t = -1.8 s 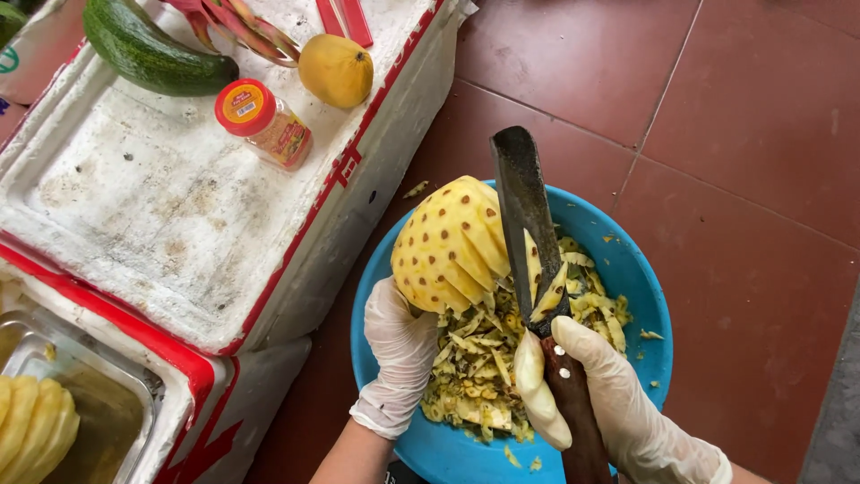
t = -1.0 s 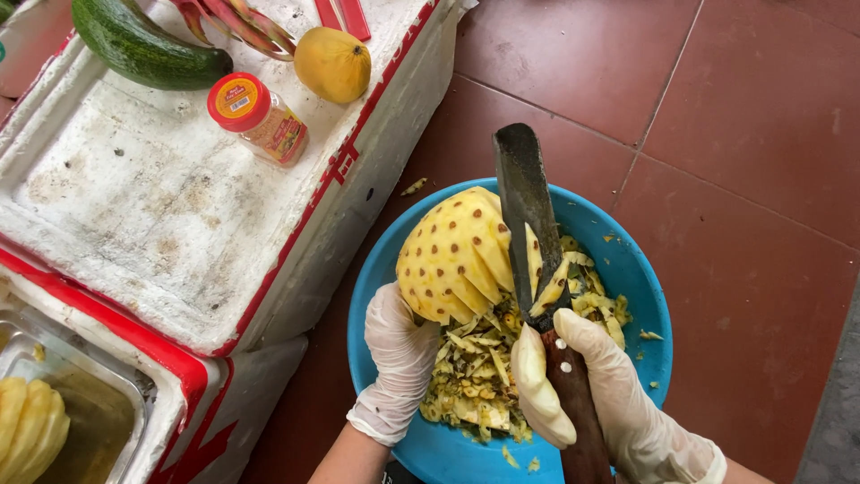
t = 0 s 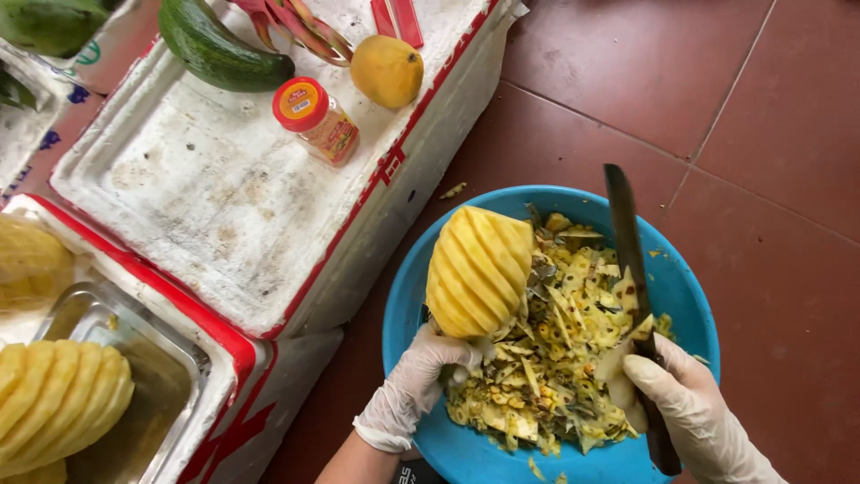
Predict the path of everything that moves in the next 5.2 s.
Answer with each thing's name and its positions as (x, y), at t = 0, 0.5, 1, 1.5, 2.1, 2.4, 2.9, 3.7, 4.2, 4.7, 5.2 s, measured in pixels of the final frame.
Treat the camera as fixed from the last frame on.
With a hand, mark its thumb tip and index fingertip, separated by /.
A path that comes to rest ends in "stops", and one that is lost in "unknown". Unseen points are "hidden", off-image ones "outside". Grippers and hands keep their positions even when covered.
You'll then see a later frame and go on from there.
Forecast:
peeled yellow pineapple: (478, 272) (483, 286) (518, 304) (525, 304) (612, 312) (603, 303) (521, 245) (522, 250) (516, 254) (516, 262) (522, 269)
large knife with wooden handle: (641, 317) (632, 314) (622, 313) (629, 300) (637, 226) (648, 230) (550, 345) (553, 343) (545, 331) (571, 348) (570, 350)
left hand: (476, 359)/(484, 344) (470, 374)/(495, 381) (495, 397)/(510, 400) (507, 386)/(502, 361) (557, 395)/(531, 338) (553, 403)/(570, 403) (517, 330)/(529, 340) (521, 329)/(533, 337) (534, 332)/(532, 348) (513, 341)/(524, 350) (517, 350)/(525, 368)
right hand: (634, 353)/(606, 366) (620, 329)/(604, 358) (591, 346)/(603, 351) (605, 342)/(594, 348) (654, 273)/(605, 301) (688, 256)/(653, 296) (565, 381)/(566, 369) (564, 377)/(573, 366) (549, 365)/(548, 370) (588, 352)/(571, 421) (578, 359)/(571, 416)

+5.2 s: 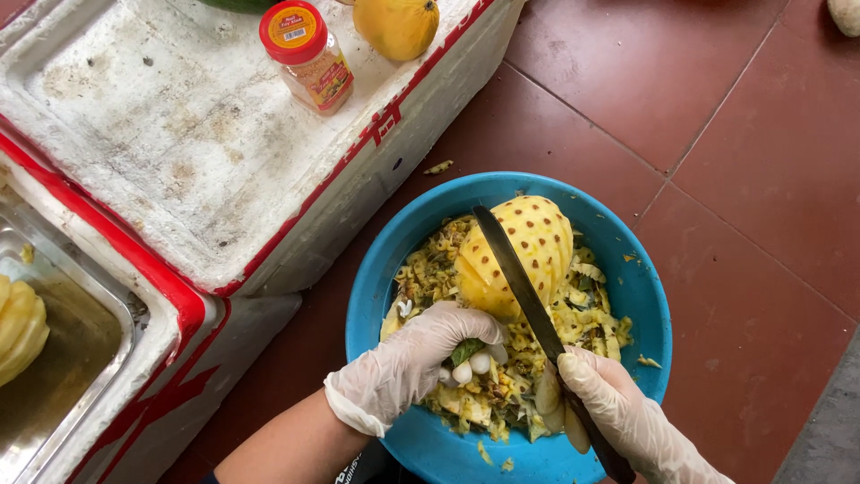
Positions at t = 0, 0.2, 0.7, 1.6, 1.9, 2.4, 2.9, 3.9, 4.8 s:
peeled yellow pineapple: (515, 255) (517, 259) (505, 250) (503, 238) (509, 240) (513, 245) (508, 246) (523, 259) (530, 249)
large knife with wooden handle: (550, 343) (545, 339) (567, 326) (523, 332) (521, 322) (537, 333) (549, 335) (543, 321) (608, 325)
left hand: (499, 338)/(503, 356) (503, 344)/(504, 361) (497, 333)/(481, 326) (487, 320)/(484, 286) (489, 322)/(481, 297) (494, 329)/(491, 296) (491, 333)/(479, 305) (490, 339)/(476, 317) (501, 332)/(498, 297)
right hand: (557, 352)/(540, 407) (552, 348)/(538, 402) (566, 357)/(557, 394) (520, 364)/(535, 372) (516, 351)/(528, 371) (539, 360)/(527, 389) (562, 338)/(529, 406) (551, 326)/(523, 392) (604, 366)/(576, 392)

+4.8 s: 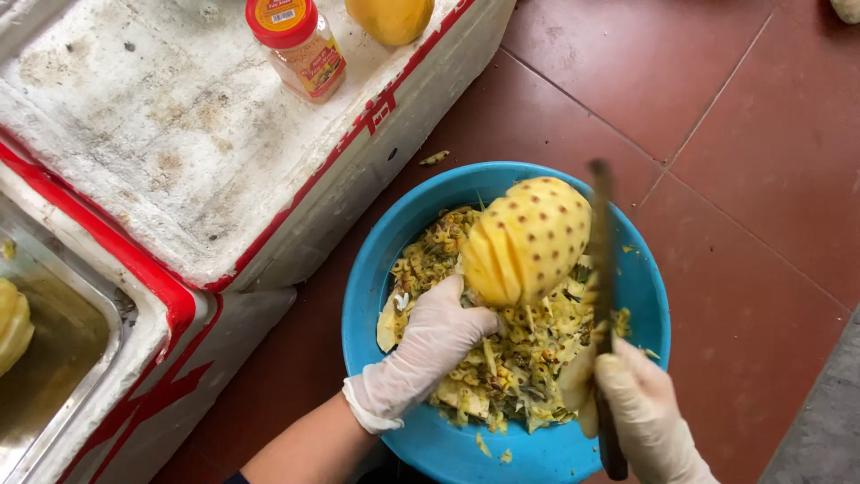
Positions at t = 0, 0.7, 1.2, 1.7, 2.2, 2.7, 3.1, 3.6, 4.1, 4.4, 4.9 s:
peeled yellow pineapple: (525, 242) (516, 239) (529, 242) (546, 248) (543, 246) (531, 240) (539, 251) (551, 260) (534, 237) (528, 236) (528, 242)
large knife with wooden handle: (603, 319) (538, 333) (542, 322) (546, 307) (546, 329) (572, 329) (571, 326) (571, 307) (546, 345) (546, 335) (549, 336)
left hand: (496, 327)/(493, 291) (499, 322)/(490, 321) (500, 333)/(498, 319) (523, 331)/(519, 293) (518, 336)/(511, 318) (507, 328)/(497, 310) (509, 340)/(504, 320) (511, 350)/(514, 323) (505, 326)/(505, 319) (493, 321)/(512, 345) (491, 325)/(511, 352)
right hand: (600, 360)/(571, 386) (547, 376)/(548, 385) (543, 358)/(544, 372) (546, 344)/(554, 369) (558, 365)/(545, 391) (591, 339)/(549, 402) (588, 335)/(548, 399) (585, 316)/(549, 383) (553, 382)/(553, 393) (557, 376)/(548, 377) (563, 379)/(554, 377)

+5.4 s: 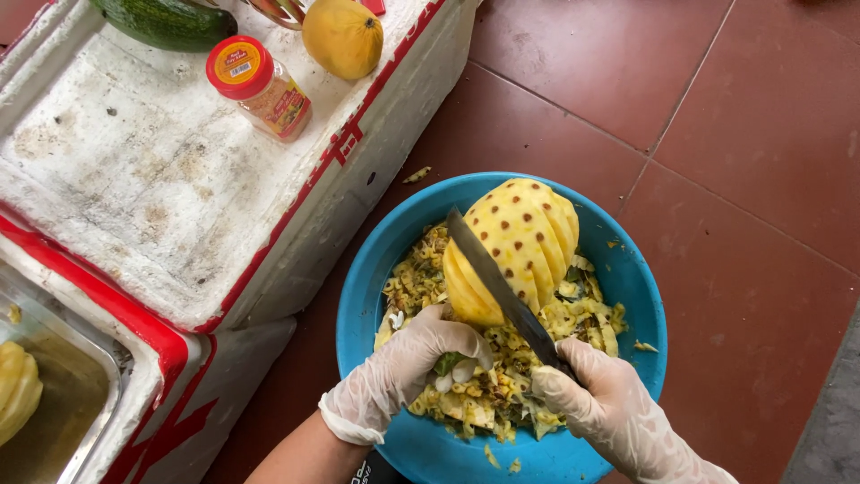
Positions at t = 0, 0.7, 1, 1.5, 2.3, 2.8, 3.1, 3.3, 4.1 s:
peeled yellow pineapple: (511, 251) (501, 239) (500, 247) (513, 251) (519, 262) (519, 268) (525, 270) (525, 257) (498, 252)
large knife with wooden handle: (529, 327) (549, 313) (586, 315) (563, 337) (556, 336) (551, 329) (556, 319) (638, 307) (540, 333)
left hand: (481, 351)/(489, 363) (490, 335)/(488, 339) (481, 342)/(495, 357) (479, 340)/(497, 366) (489, 363)/(497, 379) (498, 377)/(490, 375) (499, 364)/(491, 347) (496, 351)/(491, 317) (474, 355)/(486, 366)
right hand: (538, 365)/(531, 366) (567, 375)/(551, 376) (602, 343)/(562, 398) (587, 345)/(552, 416) (574, 345)/(541, 412) (567, 335)/(541, 404) (565, 321)/(541, 389) (644, 364)/(587, 396) (558, 375)/(553, 372)

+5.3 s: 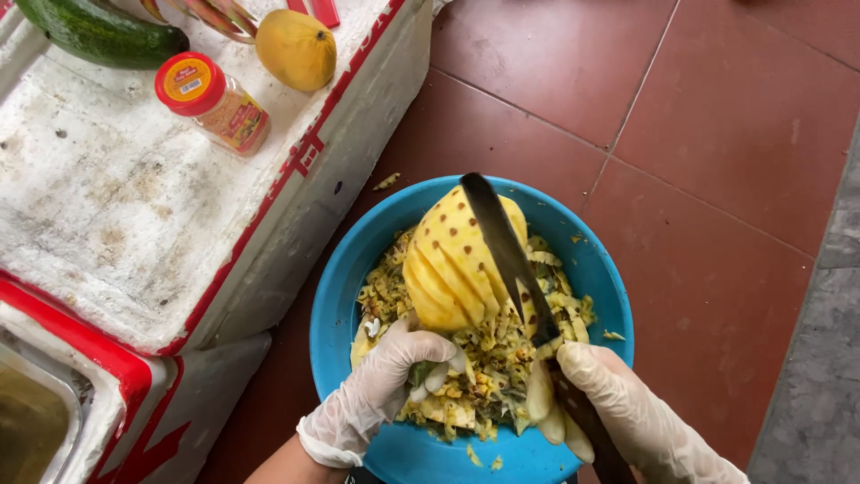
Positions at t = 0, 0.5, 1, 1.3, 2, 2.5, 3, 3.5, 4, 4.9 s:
peeled yellow pineapple: (465, 258) (480, 262) (488, 274) (493, 275) (463, 250) (457, 240) (470, 252) (445, 251) (458, 262) (483, 267)
large knife with wooden handle: (543, 329) (540, 323) (537, 319) (540, 317) (511, 317) (495, 347) (485, 323) (519, 319) (519, 317) (527, 297)
left hand: (452, 349)/(462, 365) (454, 357)/(467, 377) (467, 376)/(471, 370) (470, 378)/(473, 362) (457, 339)/(452, 339) (443, 335)/(463, 354) (464, 349)/(472, 362) (435, 347)/(446, 354) (449, 361)/(449, 362) (465, 359)/(464, 339)
right hand: (566, 334)/(533, 408) (564, 335)/(531, 408) (555, 329)/(525, 400) (557, 333)/(527, 402) (529, 367)/(526, 396) (504, 387)/(505, 369) (497, 367)/(498, 361) (531, 357)/(539, 376) (531, 354)/(535, 370) (534, 339)/(523, 350)

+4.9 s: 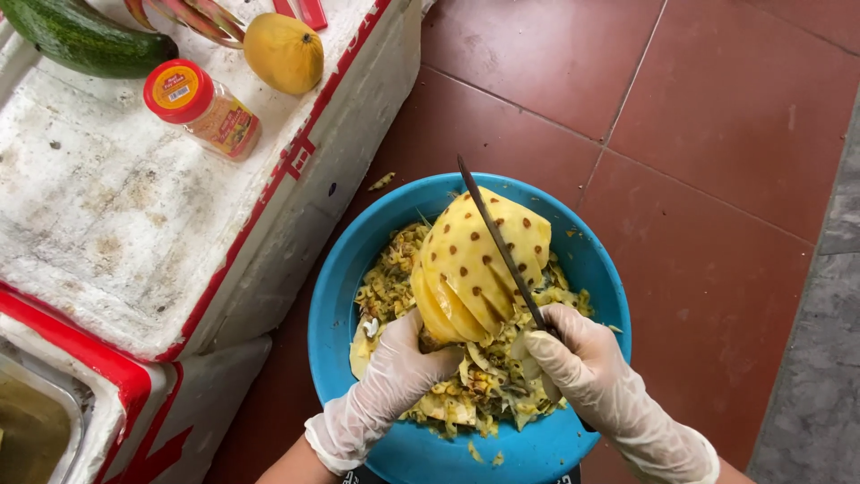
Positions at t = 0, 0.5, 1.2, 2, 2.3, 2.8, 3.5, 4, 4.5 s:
peeled yellow pineapple: (480, 265) (459, 253) (463, 261) (477, 274) (486, 277) (486, 266) (448, 263) (451, 270) (463, 278)
large knife with wooden handle: (524, 293) (563, 308) (539, 310) (542, 308) (543, 291) (602, 305) (525, 318) (520, 319) (521, 299)
left hand: (464, 357)/(463, 337) (464, 355)/(462, 360) (459, 363)/(464, 356) (451, 373)/(454, 361) (458, 364)/(454, 338) (460, 349)/(458, 312) (449, 358)/(444, 357) (459, 354)/(459, 321) (468, 360)/(467, 327)
right hand: (532, 334)/(522, 346) (579, 322)/(543, 384) (559, 317)/(525, 380) (559, 313)/(527, 382) (559, 301)/(530, 365) (621, 337)/(580, 369) (543, 371)/(537, 375) (535, 369)/(543, 389) (531, 358)/(530, 370)

